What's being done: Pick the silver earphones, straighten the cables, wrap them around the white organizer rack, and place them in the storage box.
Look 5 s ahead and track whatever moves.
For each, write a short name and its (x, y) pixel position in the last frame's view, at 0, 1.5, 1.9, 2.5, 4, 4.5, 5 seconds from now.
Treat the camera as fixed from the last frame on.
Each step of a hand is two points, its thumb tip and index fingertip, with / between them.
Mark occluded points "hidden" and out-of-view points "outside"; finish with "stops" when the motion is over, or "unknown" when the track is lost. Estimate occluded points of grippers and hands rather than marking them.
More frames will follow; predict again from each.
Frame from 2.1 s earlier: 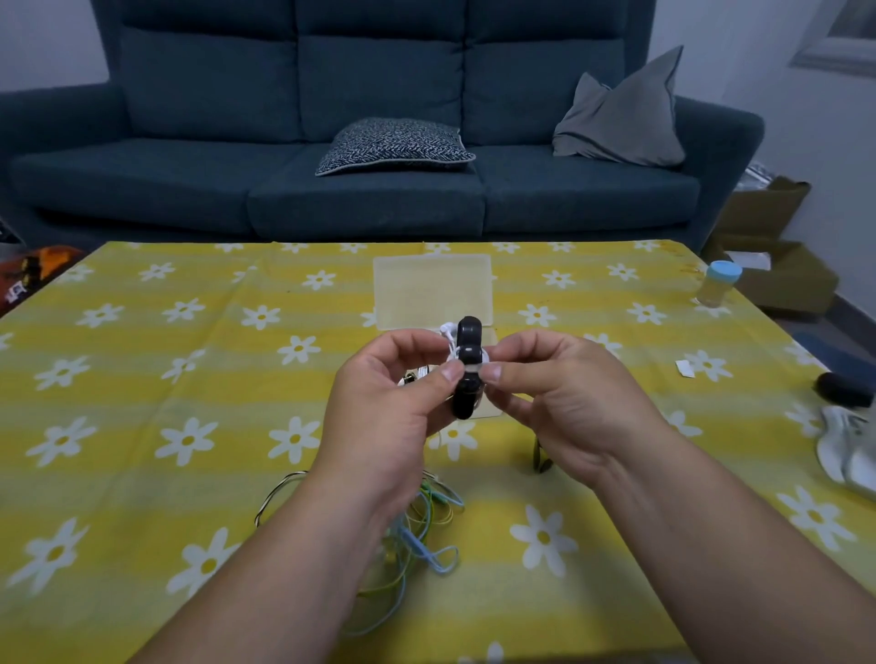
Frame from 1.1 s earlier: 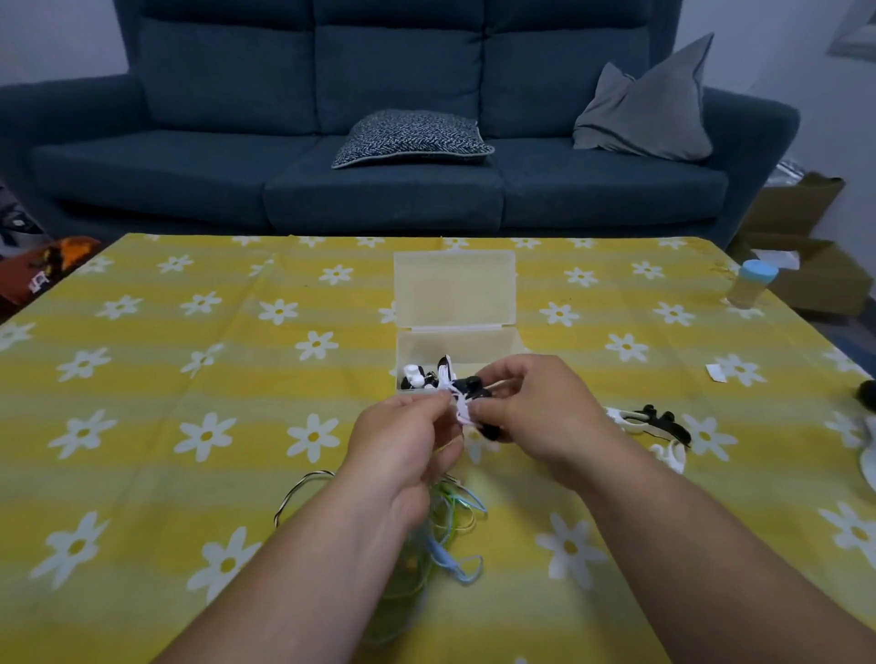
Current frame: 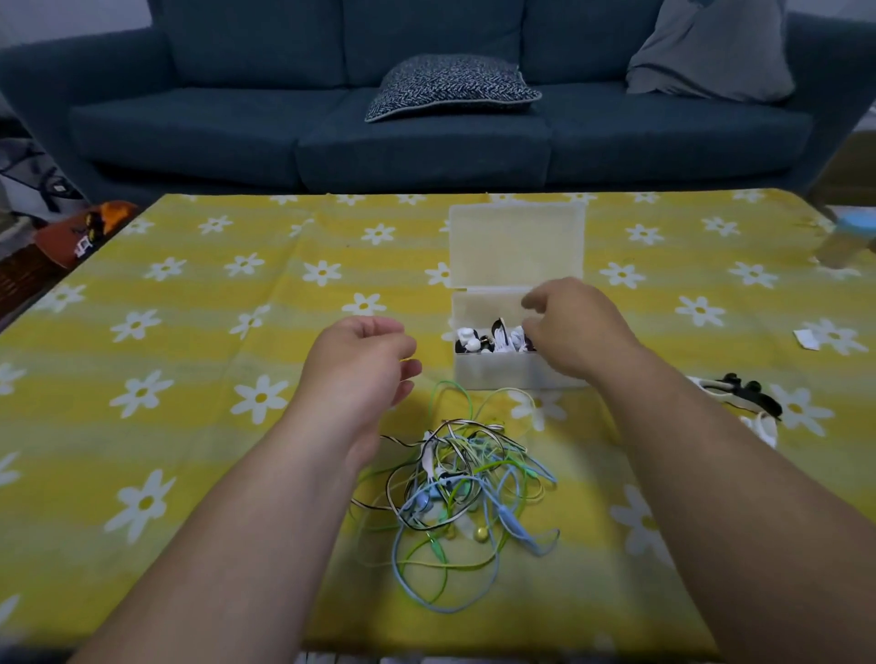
silver earphones: (431, 461) (437, 318) (493, 264) (468, 332) (536, 429) (543, 413) (532, 439)
tangled green and blue earphones: (458, 493) (458, 493) (369, 420) (391, 443) (430, 421) (448, 404) (447, 422)
left hand: (410, 345)/(407, 329) (441, 316)/(427, 320) (379, 310)/(370, 357) (412, 253)/(426, 259) (467, 379)/(451, 393) (410, 347)/(395, 379) (465, 393)/(481, 368)
right hand: (538, 319)/(525, 310) (492, 316)/(483, 328) (721, 177)/(638, 167) (610, 410)/(608, 423) (478, 374)/(469, 306) (555, 319)/(593, 338) (490, 341)/(474, 360)

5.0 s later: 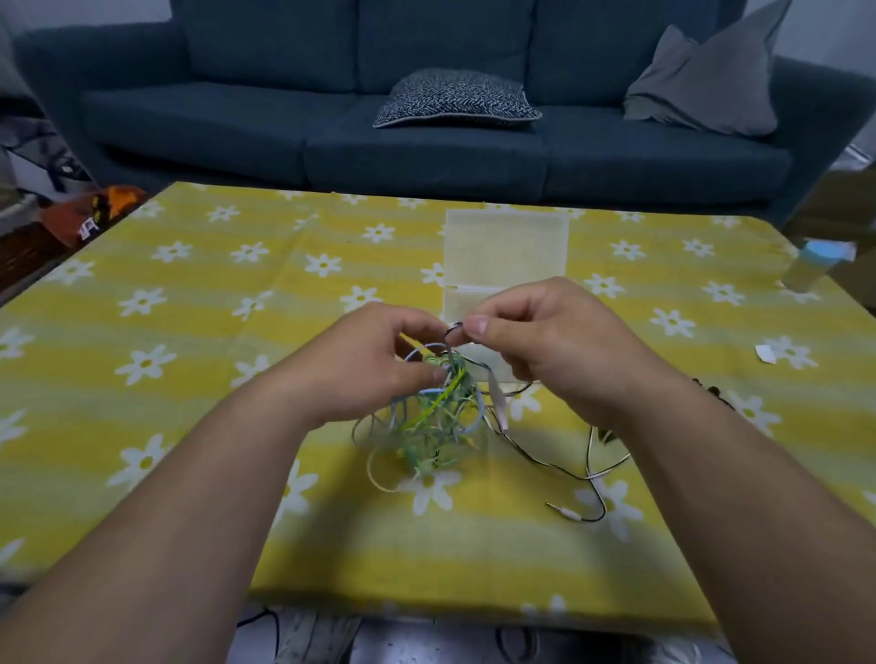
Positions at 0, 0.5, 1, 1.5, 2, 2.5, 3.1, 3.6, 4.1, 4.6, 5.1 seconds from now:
silver earphones: (500, 404) (535, 322) (577, 355) (587, 452) (584, 451) (570, 375) (586, 470) (562, 438) (567, 415) (551, 413) (560, 406)
tangled green and blue earphones: (431, 408) (373, 350) (416, 363) (414, 393) (438, 413) (446, 368) (426, 395) (422, 366) (441, 355) (444, 370) (432, 367)
left hand: (447, 371)/(462, 350) (372, 280)/(383, 298) (403, 345)/(392, 333) (386, 343)/(405, 338) (424, 384)/(430, 365) (412, 348)/(405, 334) (428, 321)/(425, 321) (350, 298)/(358, 303) (381, 311)/(367, 302) (410, 334)/(407, 323) (383, 309)/(375, 308)
right hand: (471, 323)/(456, 339) (519, 321)/(531, 360) (550, 281)/(593, 307) (464, 382)/(480, 391) (472, 332)/(470, 348) (531, 298)/(532, 311) (450, 374)/(466, 384) (488, 374)/(511, 388) (523, 326)/(526, 344) (485, 345)/(468, 358) (505, 343)/(494, 356)

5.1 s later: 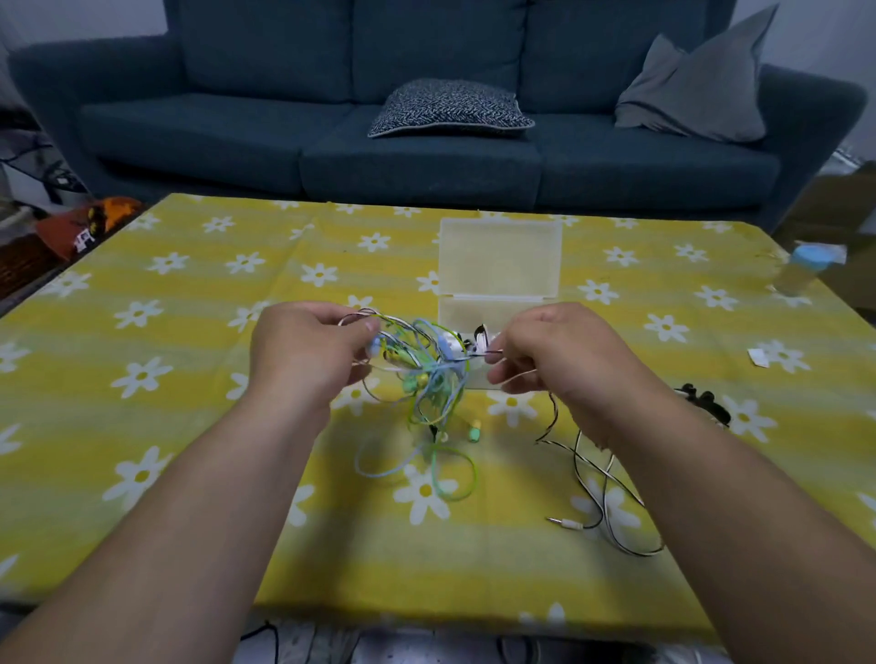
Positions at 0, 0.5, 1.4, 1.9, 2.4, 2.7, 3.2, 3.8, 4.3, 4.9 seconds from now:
silver earphones: (554, 415) (567, 408) (556, 407) (531, 431) (532, 418) (515, 421) (525, 414) (534, 417) stops
tangled green and blue earphones: (427, 376) (409, 370) (454, 382) (454, 382) (450, 387) (447, 400) (455, 386) (461, 386) (456, 400) (463, 386)
left hand: (378, 320)/(371, 319) (332, 300)/(344, 322) (449, 371)/(426, 363) (478, 363)/(446, 342) (472, 364)/(443, 338) (496, 381)/(457, 350) (465, 369)/(458, 350) (462, 355)/(456, 353) (461, 353)/(463, 349) (470, 366)/(463, 361)
right hand: (499, 353)/(489, 365) (544, 338)/(536, 345) (492, 333)/(509, 338) (477, 346)/(462, 356) (480, 346)/(464, 354) (459, 355)/(454, 363) (480, 347)/(471, 349) (481, 343)/(469, 345) (465, 359)/(452, 371) (483, 360)/(472, 357)

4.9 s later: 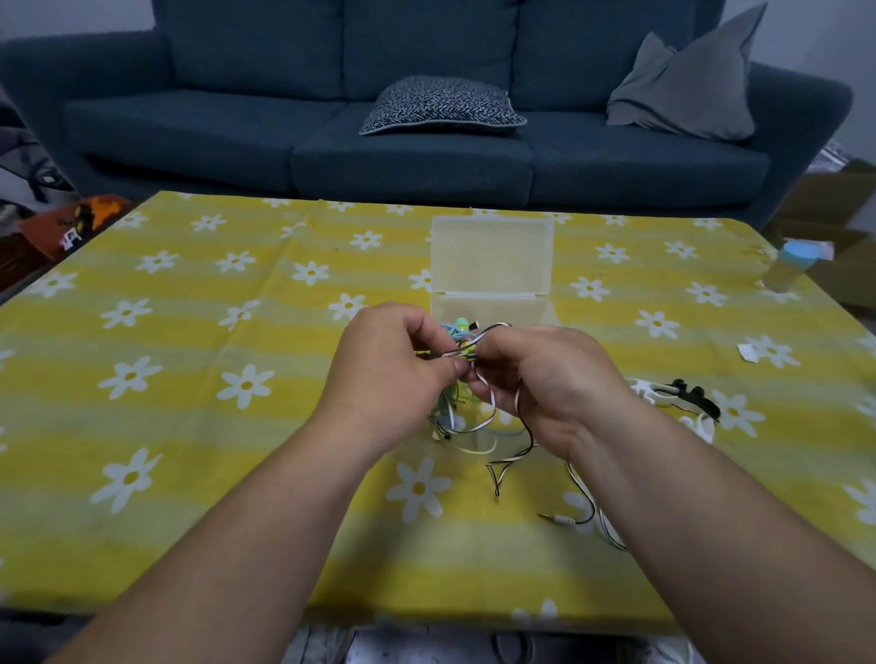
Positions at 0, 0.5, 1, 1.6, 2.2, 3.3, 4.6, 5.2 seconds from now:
silver earphones: (523, 418) (523, 410) (510, 419) (547, 439) (530, 405) (547, 396) (524, 410) (566, 390)
tangled green and blue earphones: (454, 383) (458, 375) (464, 355) (452, 394) (443, 408) (449, 395) (448, 403) (416, 350)
left hand: (462, 363)/(454, 358) (464, 345)/(466, 334) (466, 334)/(461, 327) (467, 363)/(455, 357) (450, 385)/(445, 353) (417, 337)/(440, 321) (440, 352)/(440, 357) (344, 304)/(356, 310)
right hand: (475, 357)/(464, 354) (462, 349)/(463, 344) (489, 341)/(480, 338) (477, 342)/(476, 348) (506, 274)/(459, 319) (519, 328)/(523, 341) (491, 345)/(462, 347) (558, 315)/(522, 321)

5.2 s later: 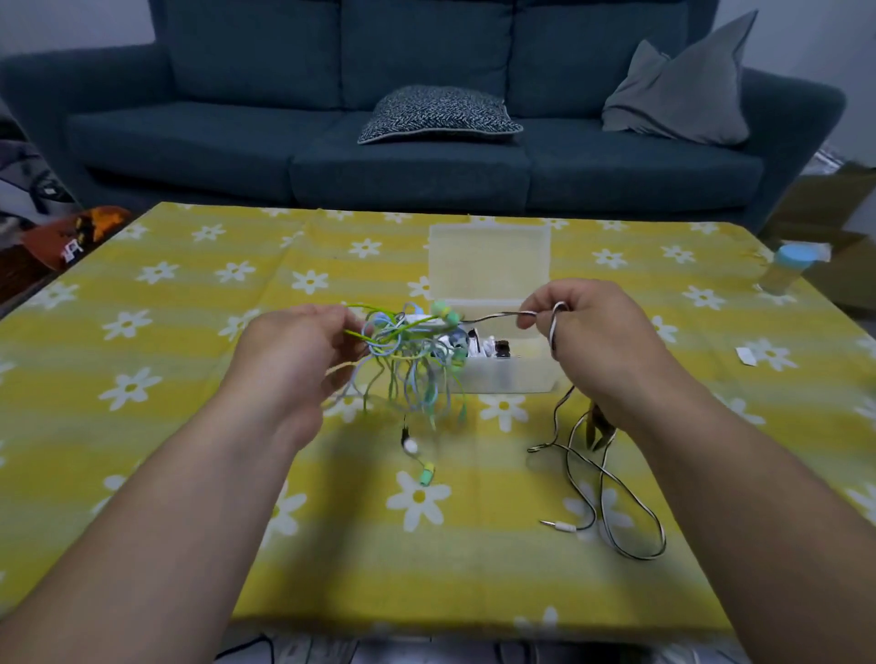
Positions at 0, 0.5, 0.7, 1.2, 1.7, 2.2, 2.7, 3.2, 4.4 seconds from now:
silver earphones: (564, 397) (544, 371) (540, 366) (568, 346) (548, 392) (539, 465) (550, 414) (510, 400) (541, 379)
tangled green and blue earphones: (415, 359) (362, 389) (380, 437) (424, 455) (396, 389) (428, 396) (409, 395) (441, 414) (414, 391)
left hand: (342, 314)/(354, 320) (327, 312)/(318, 334) (352, 350)/(352, 350) (389, 397)/(386, 413) (360, 309)/(359, 319) (410, 343)/(402, 322) (385, 353)/(396, 338) (443, 356)/(427, 365) (366, 365)/(369, 317)
right hand: (555, 322)/(519, 329) (576, 297)/(577, 295) (555, 297)/(562, 294) (602, 236)/(614, 227) (639, 417)/(595, 429) (448, 382)/(443, 361) (503, 338)/(506, 361) (494, 305)/(486, 314) (560, 285)/(564, 287)

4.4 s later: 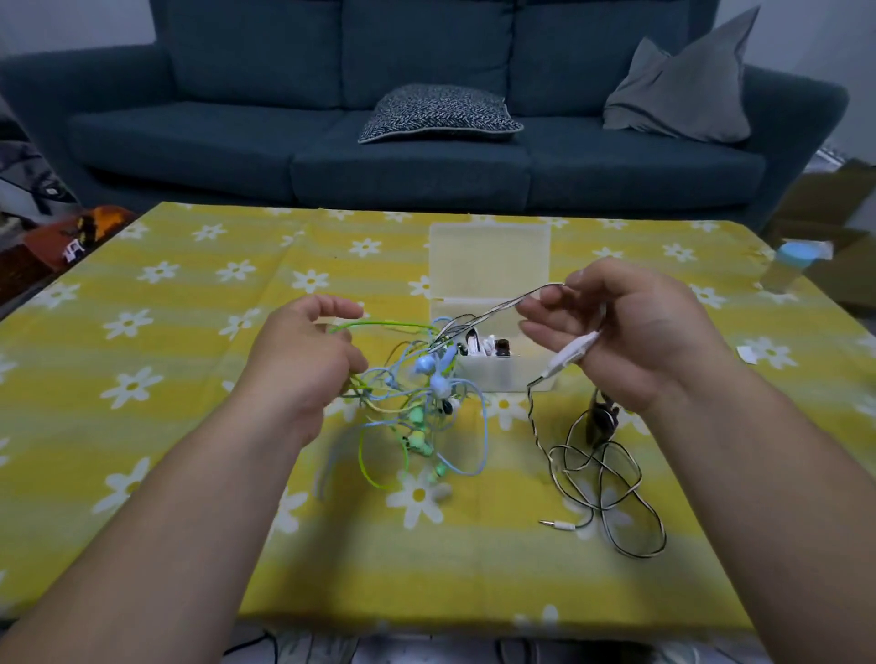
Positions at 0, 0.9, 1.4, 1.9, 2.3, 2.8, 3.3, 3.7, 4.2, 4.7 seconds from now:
silver earphones: (541, 378) (521, 377) (597, 292) (536, 463) (487, 454) (510, 428) (518, 413) (518, 398) (512, 406) (505, 406)
tangled green and blue earphones: (413, 390) (460, 453) (367, 385) (402, 398) (394, 398) (406, 395) (416, 380) (441, 397) (440, 398) (436, 404)
left hand: (365, 364)/(368, 316) (490, 428)/(491, 367) (389, 338)/(376, 351) (423, 347)/(413, 362) (421, 334)/(396, 362) (396, 359)/(417, 338) (403, 334)/(394, 332) (392, 367)/(405, 354) (414, 346)/(411, 350) (423, 338)/(426, 332)
right hand: (560, 283)/(563, 285) (529, 297)/(542, 304) (624, 276)/(640, 294) (455, 359)/(454, 343) (430, 360)/(444, 372) (478, 339)/(474, 360) (490, 298)/(481, 310) (502, 278)/(499, 291) (483, 298)/(496, 310) (487, 304)/(509, 313)

